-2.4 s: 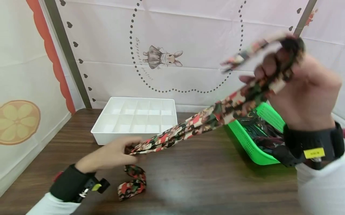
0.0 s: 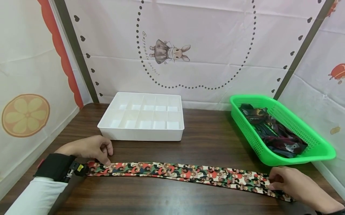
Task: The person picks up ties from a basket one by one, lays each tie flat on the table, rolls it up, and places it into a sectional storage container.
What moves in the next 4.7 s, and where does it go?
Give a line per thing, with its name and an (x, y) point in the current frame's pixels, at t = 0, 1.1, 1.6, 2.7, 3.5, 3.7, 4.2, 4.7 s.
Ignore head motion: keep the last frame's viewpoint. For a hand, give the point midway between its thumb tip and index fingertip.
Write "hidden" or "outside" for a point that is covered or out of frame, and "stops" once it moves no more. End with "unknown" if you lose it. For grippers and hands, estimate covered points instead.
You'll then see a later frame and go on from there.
colorful patterned necktie: (186, 173) (192, 173) (182, 173) (206, 175) (208, 176) stops
left hand: (105, 159) (93, 162) (96, 157) (95, 163) (97, 162) (97, 162) (101, 163) (100, 166)
right hand: (259, 183) (262, 182) (147, 160) (101, 155) (101, 154) (103, 155) stops

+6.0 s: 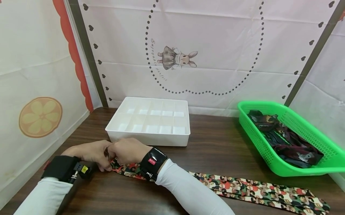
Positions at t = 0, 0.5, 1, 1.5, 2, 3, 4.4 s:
left hand: (106, 165) (110, 164) (111, 165) (112, 165) (113, 164) (116, 162) (118, 162)
right hand: (113, 158) (113, 160) (116, 162) stops

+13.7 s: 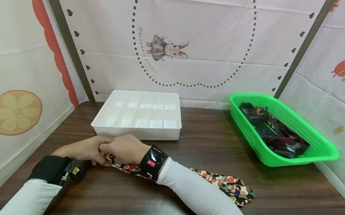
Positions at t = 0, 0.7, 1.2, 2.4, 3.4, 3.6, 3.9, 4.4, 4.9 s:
colorful patterned necktie: (207, 176) (207, 176) (207, 176) (206, 176) (203, 173) (203, 173) (202, 172) (201, 172) (134, 166)

